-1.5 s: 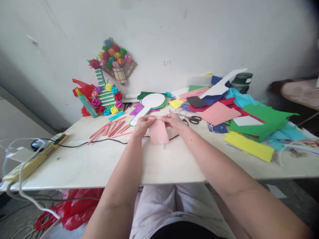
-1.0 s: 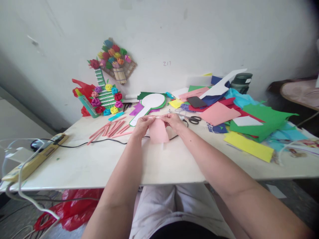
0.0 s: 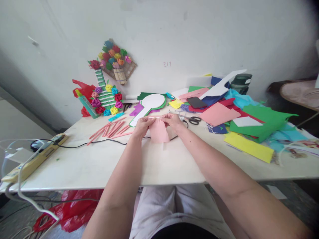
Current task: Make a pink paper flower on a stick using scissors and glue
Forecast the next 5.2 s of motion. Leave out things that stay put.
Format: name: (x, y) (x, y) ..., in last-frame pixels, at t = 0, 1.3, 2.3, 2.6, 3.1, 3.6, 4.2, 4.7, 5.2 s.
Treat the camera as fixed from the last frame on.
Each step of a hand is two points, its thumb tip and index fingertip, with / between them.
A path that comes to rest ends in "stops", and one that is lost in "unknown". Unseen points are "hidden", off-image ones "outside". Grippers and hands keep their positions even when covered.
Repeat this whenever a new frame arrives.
pink paper sheet with rolled edge: (159, 129) (159, 130) (159, 130) (159, 130) (159, 130) (157, 129) (156, 127) stops
white hot glue gun: hidden hidden hidden hidden hidden (168, 118) (168, 118) (175, 116) (176, 107)
left hand: (155, 119)/(155, 120) (155, 119)/(155, 121) (155, 119)/(156, 120) (155, 119)/(155, 121) (155, 119)/(154, 122) (153, 117)/(151, 121) (149, 115)/(148, 119) (146, 115)/(145, 119) (149, 116)/(147, 120)
right hand: (159, 118)/(162, 118) (159, 117)/(163, 120) (160, 116)/(162, 119) (160, 117)/(162, 119) (161, 117)/(162, 119) (170, 111)/(169, 115) (176, 122)/(175, 117) (177, 119)/(179, 115) (171, 114)/(174, 117)

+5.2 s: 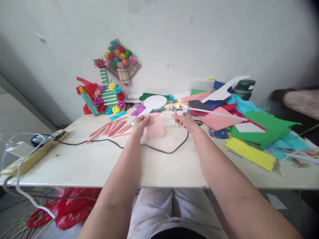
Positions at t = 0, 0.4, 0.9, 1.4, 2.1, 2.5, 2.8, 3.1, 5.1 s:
white hot glue gun: (178, 110) (174, 111) (173, 112) (174, 112) (177, 111) (176, 111) (175, 111) (174, 112) (170, 113)
right hand: (172, 116)/(176, 119) (169, 118)/(172, 122) (168, 119)/(173, 122) (169, 118)/(174, 121) (170, 117)/(177, 122) (170, 117)/(176, 120) (170, 118)/(174, 120) (168, 119)/(174, 121) (166, 120)/(170, 122)

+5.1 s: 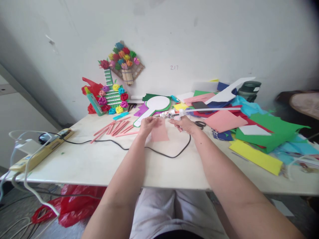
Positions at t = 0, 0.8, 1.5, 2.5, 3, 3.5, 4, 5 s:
pink paper sheet with rolled edge: (159, 130) (159, 130) (153, 124) (160, 127) (163, 129) stops
white hot glue gun: (173, 114) (173, 114) (180, 112) (170, 121) (171, 124) hidden hidden hidden
left hand: (159, 119)/(155, 123) (158, 119)/(156, 123) (148, 113)/(146, 119) (154, 115)/(154, 118) (157, 117)/(158, 120) stops
right hand: (169, 121)/(173, 122) (168, 121)/(174, 122) (175, 118)/(179, 118) (174, 121)/(173, 118) (166, 120)/(165, 117) (165, 121)/(164, 118) (165, 121)/(163, 117) (167, 119)/(167, 116)

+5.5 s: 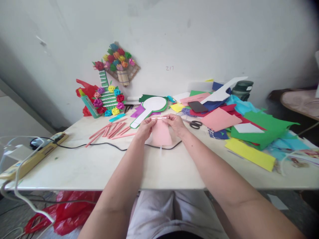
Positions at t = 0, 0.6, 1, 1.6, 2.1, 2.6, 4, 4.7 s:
left hand: (157, 120)/(158, 119) (156, 120)/(157, 118) (156, 120)/(157, 119) (155, 120)/(155, 117) (151, 116)/(152, 119) (151, 121)/(150, 116) (149, 122)/(152, 120) (149, 121)/(152, 119)

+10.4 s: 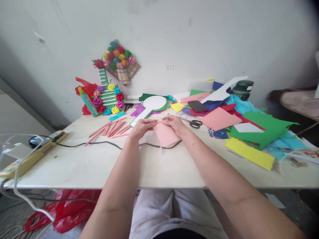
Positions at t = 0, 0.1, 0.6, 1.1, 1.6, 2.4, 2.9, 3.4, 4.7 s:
left hand: (155, 124)/(156, 121) (155, 124)/(156, 121) (154, 123)/(156, 120) (155, 123)/(156, 120) (156, 125)/(157, 121) (159, 125)/(159, 122) (158, 126)/(158, 121) (157, 125)/(156, 123) (157, 123)/(153, 128)

